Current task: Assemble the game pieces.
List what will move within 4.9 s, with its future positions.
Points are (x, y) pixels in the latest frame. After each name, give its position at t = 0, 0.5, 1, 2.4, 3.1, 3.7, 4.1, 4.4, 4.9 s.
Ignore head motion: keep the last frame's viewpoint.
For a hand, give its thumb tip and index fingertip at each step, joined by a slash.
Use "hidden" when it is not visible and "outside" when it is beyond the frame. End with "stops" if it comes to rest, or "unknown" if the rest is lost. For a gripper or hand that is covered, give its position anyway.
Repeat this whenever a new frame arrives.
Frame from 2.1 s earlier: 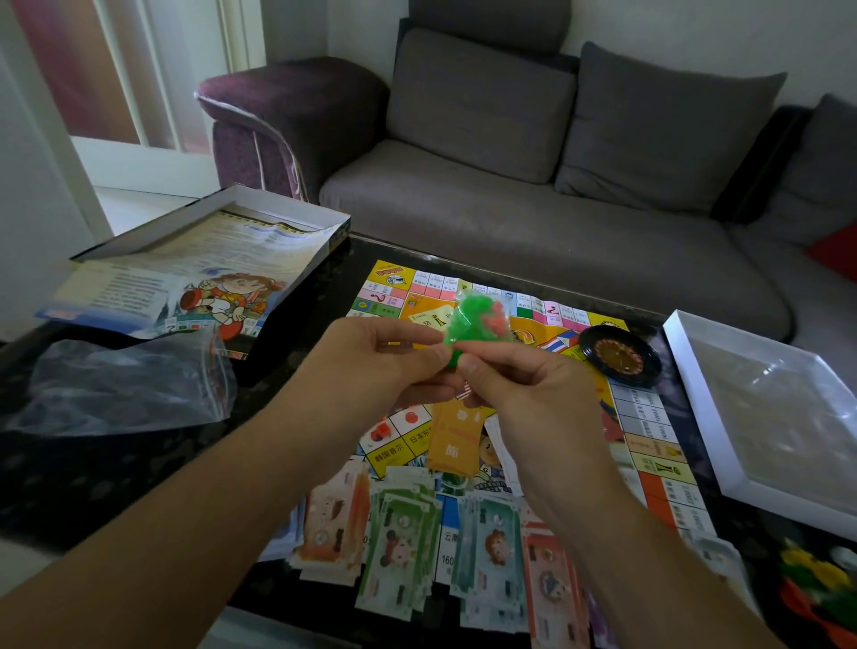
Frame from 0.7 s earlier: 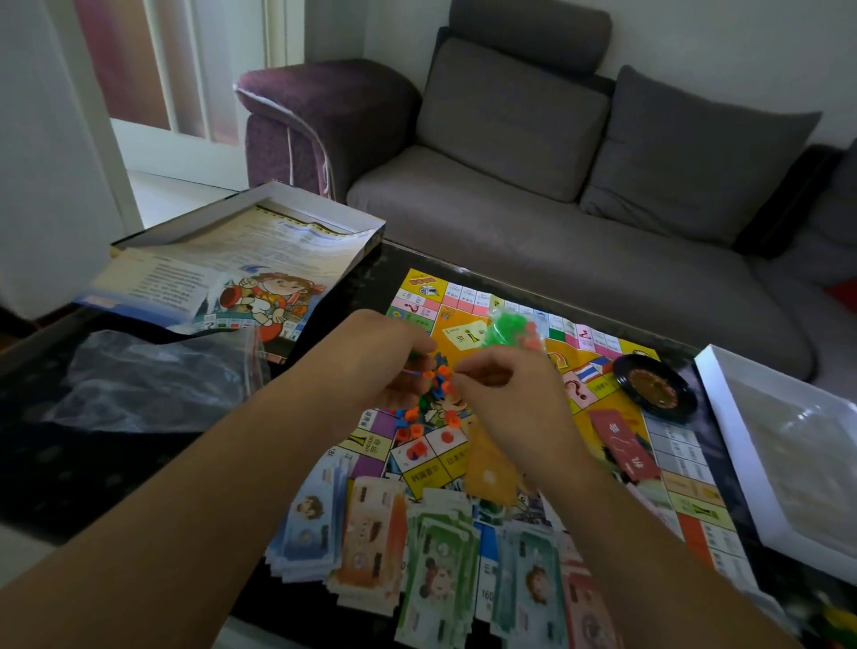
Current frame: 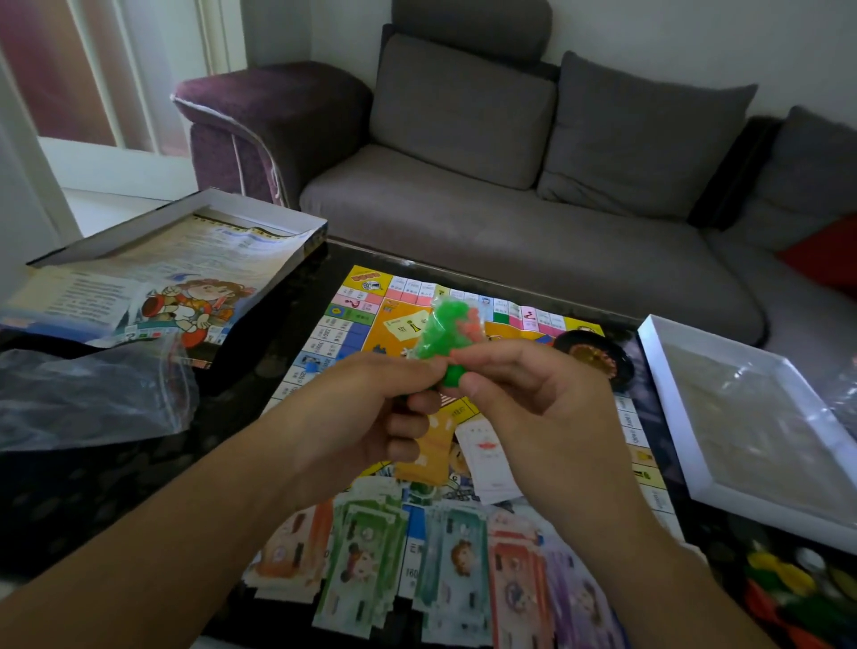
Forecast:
small green game piece: hidden hidden hidden hidden hidden hidden (360, 347) (400, 386) (459, 421)
left hand: (452, 366)/(459, 397) (460, 369)/(458, 395) (456, 381)/(441, 400) (440, 370)/(477, 369) (378, 348)/(368, 386) (289, 333)/(301, 343) (309, 381)/(338, 361) (315, 377)/(336, 369) (340, 383)/(332, 371)
right hand: (467, 384)/(458, 363) (468, 382)/(462, 352) (464, 387)/(458, 355) (464, 392)/(470, 380) (427, 423)/(433, 352) (371, 351)/(344, 354) (372, 344)/(358, 343) (404, 385)/(390, 383) (464, 424)/(453, 425)

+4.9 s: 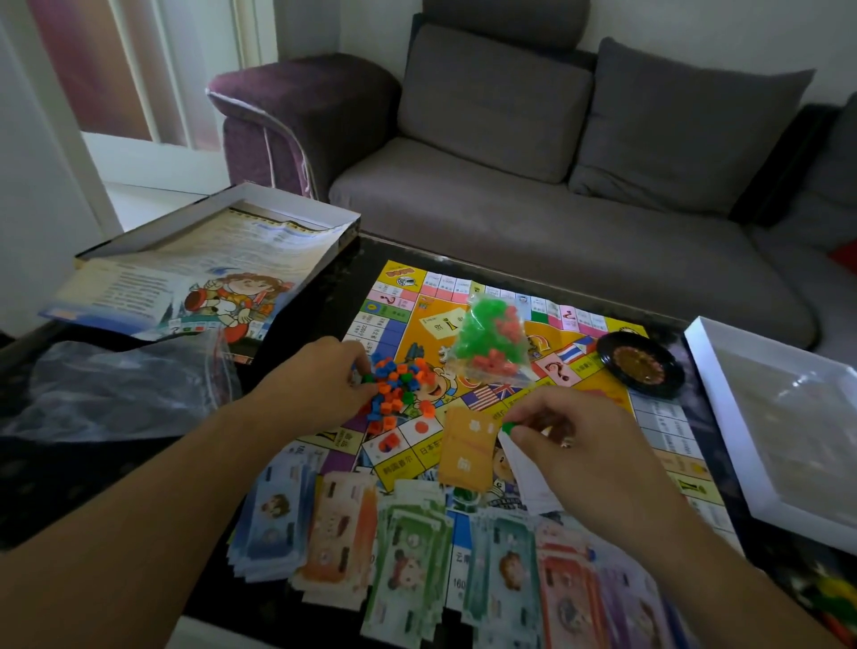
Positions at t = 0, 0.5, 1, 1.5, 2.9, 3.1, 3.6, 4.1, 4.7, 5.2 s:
stack of green game pieces: hidden hidden (442, 368) (520, 397) (523, 395) (529, 398) (524, 402) (534, 407) (530, 399) (529, 391)
small green game piece: (509, 428) (498, 434) (517, 390) (539, 372) (532, 371) (537, 372) (535, 374) (543, 379) (545, 371) hidden
left hand: (379, 382)/(371, 370) (368, 371)/(369, 364) (464, 372)/(472, 371) (534, 388)/(544, 399) (533, 377)/(550, 401) (541, 381)/(554, 413) (539, 388)/(551, 407) (547, 392)/(559, 412) (545, 381)/(557, 390) (534, 364)/(530, 389)
right hand: (514, 431)/(503, 432) (504, 434)/(493, 434) (531, 394)/(519, 382) (551, 377)/(541, 369) (544, 384)/(528, 347) (546, 384)/(524, 359) (540, 391)/(520, 364) (554, 387)/(530, 370) (544, 380)/(531, 364) (520, 401)/(535, 384)

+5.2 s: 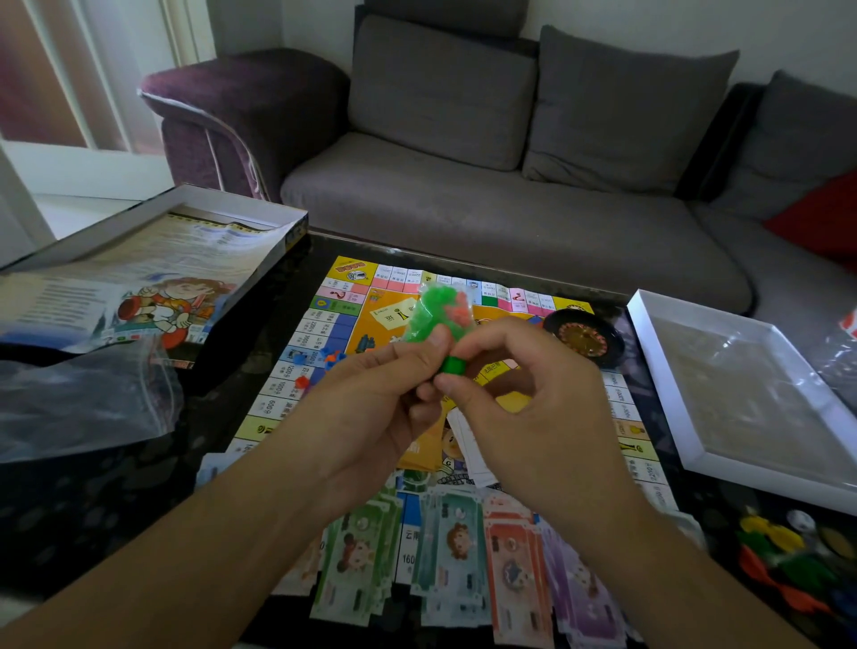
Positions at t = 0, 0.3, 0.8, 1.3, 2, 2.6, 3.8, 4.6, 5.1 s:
stack of green game pieces: (449, 367) (440, 373) (421, 391) (423, 401) (435, 340) (452, 348) (311, 311) (308, 305) (374, 386)
small green game piece: hidden hidden hidden hidden hidden hidden (353, 387) (343, 358) (436, 351)
left hand: (452, 341)/(452, 365) (448, 350)/(469, 359) (458, 355)/(462, 372) (463, 365)/(459, 391) (441, 355)/(453, 315) (456, 370)/(457, 330) (309, 298)/(319, 320) (311, 289)/(323, 308) (418, 344)/(425, 378)
right hand: (441, 377)/(452, 359) (455, 367)/(463, 353) (461, 364)/(464, 347) (460, 371)/(460, 359) (478, 359)/(477, 337) (479, 368)/(477, 352) (359, 393)/(348, 386) (351, 360)/(341, 356) (438, 349)/(428, 333)

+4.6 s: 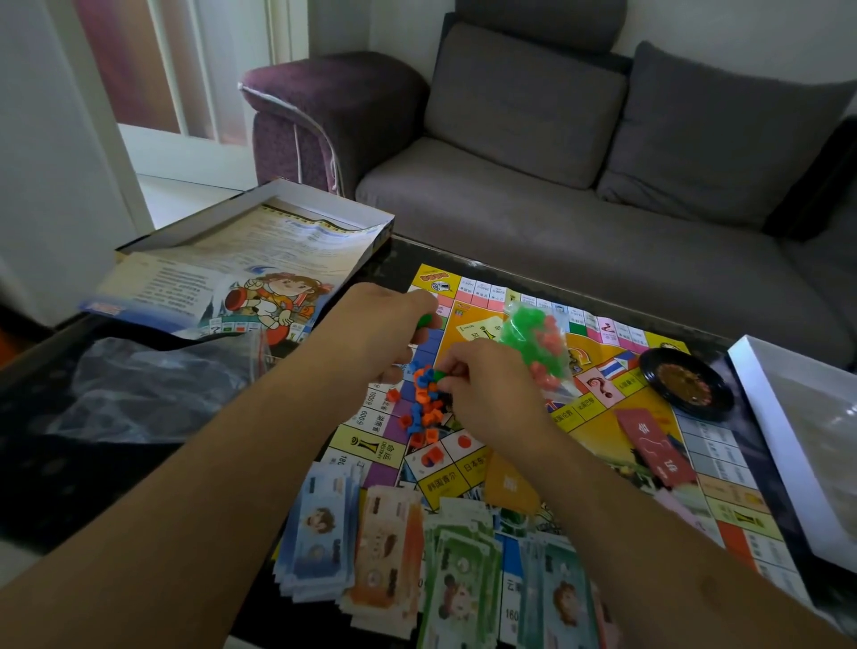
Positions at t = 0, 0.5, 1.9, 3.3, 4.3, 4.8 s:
stack of green game pieces: (424, 321) (500, 420) (568, 431) (579, 429) (575, 431) (586, 431)
small green game piece: (438, 376) (569, 391) (612, 407) hidden hidden hidden
left hand: (429, 304)/(439, 326) (558, 383)/(553, 418) (610, 395)/(602, 437) (636, 394)/(617, 415) (631, 404)/(621, 432) (625, 407)/(632, 442)
right hand: (446, 379)/(436, 373) (578, 390)/(557, 368) (616, 416)/(593, 404) (620, 410)/(602, 381) (618, 410)/(597, 407) (637, 406)/(619, 411)

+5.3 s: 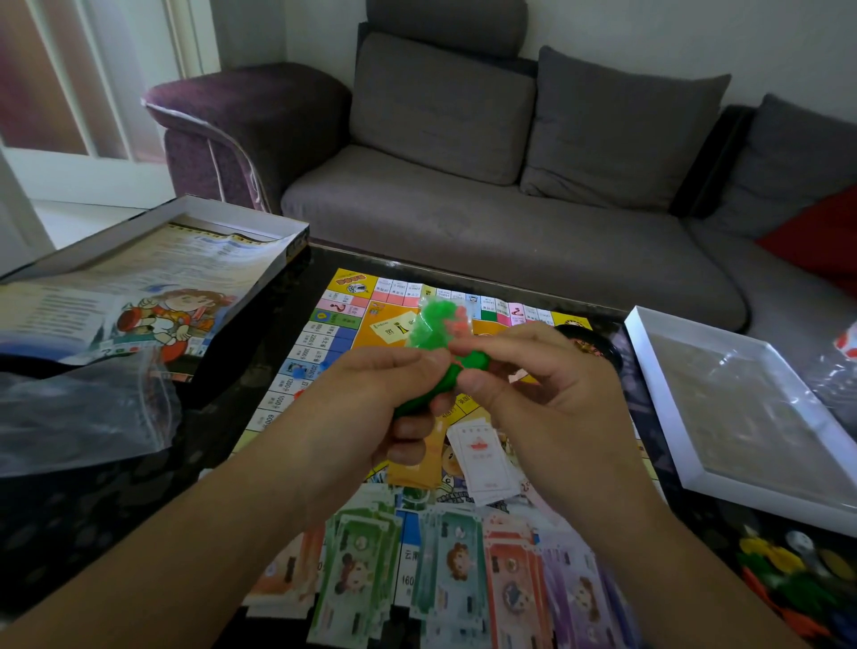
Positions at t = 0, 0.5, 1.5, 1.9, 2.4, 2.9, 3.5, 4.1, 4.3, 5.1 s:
stack of green game pieces: (439, 384) (453, 388) (415, 376) (420, 383) (431, 388) (321, 337) hidden hidden hidden (412, 363)
small green game piece: hidden hidden hidden hidden hidden hidden (348, 368) (350, 347) (413, 353) (459, 372)
left hand: (450, 363)/(465, 394) (451, 372)/(462, 411) (432, 348)/(425, 399) (427, 371)/(428, 410) (429, 377)/(435, 419) (358, 309)/(341, 351) (298, 269)/(296, 308) (319, 296)/(331, 309) (362, 330)/(375, 343) (448, 377)/(467, 363)
right hand: (461, 378)/(452, 338) (453, 396)/(447, 355) (429, 383)/(407, 367) (451, 385)/(423, 359) (449, 386)/(424, 352) (386, 416)/(395, 324) (341, 372)/(331, 368) (358, 352)/(349, 356) (419, 341)/(412, 366) (468, 384)/(468, 374)

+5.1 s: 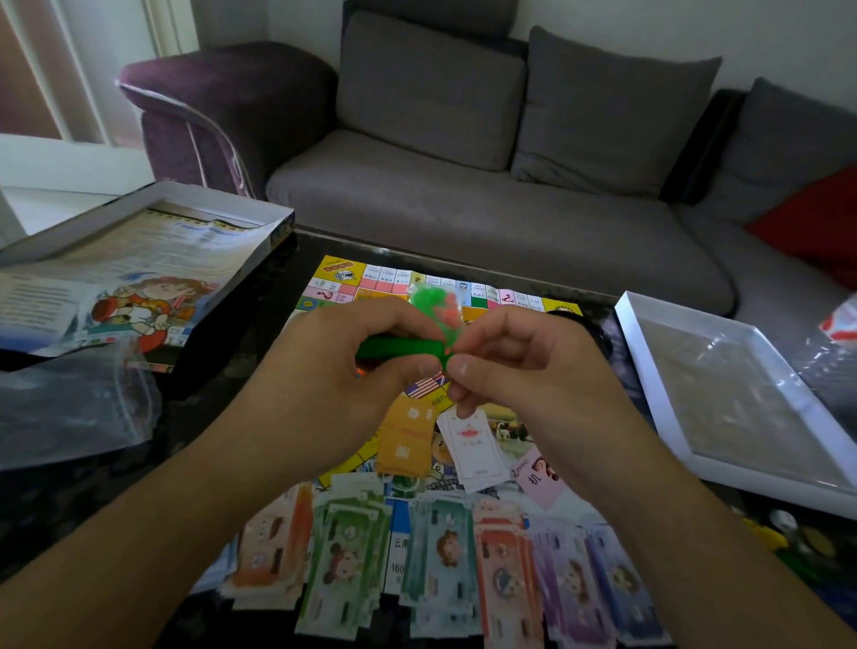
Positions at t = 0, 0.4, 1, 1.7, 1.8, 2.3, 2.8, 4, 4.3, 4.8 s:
stack of green game pieces: (398, 349) (409, 368) (412, 372) (273, 337) (263, 344) (241, 356) (236, 372) (236, 372) (236, 372) hidden
small orange game piece: hidden hidden hidden hidden hidden (371, 394) hidden hidden hidden (429, 375)
left hand: (435, 363)/(454, 348) (428, 385)/(448, 362) (438, 388)/(447, 372) (271, 336)/(272, 356) (261, 342)/(262, 358) (256, 362)/(231, 365) (323, 408)/(350, 400) (332, 404)/(353, 383) (326, 392)/(337, 388) (385, 364)/(390, 355)
right hand: (456, 371)/(456, 360) (448, 384)/(449, 370) (447, 385)/(444, 381) (455, 388)/(440, 380) (448, 394)/(433, 386) (362, 402)/(367, 391) (369, 387)/(374, 394) (412, 412)/(416, 428) (410, 410)/(411, 425) (443, 372)/(418, 367)

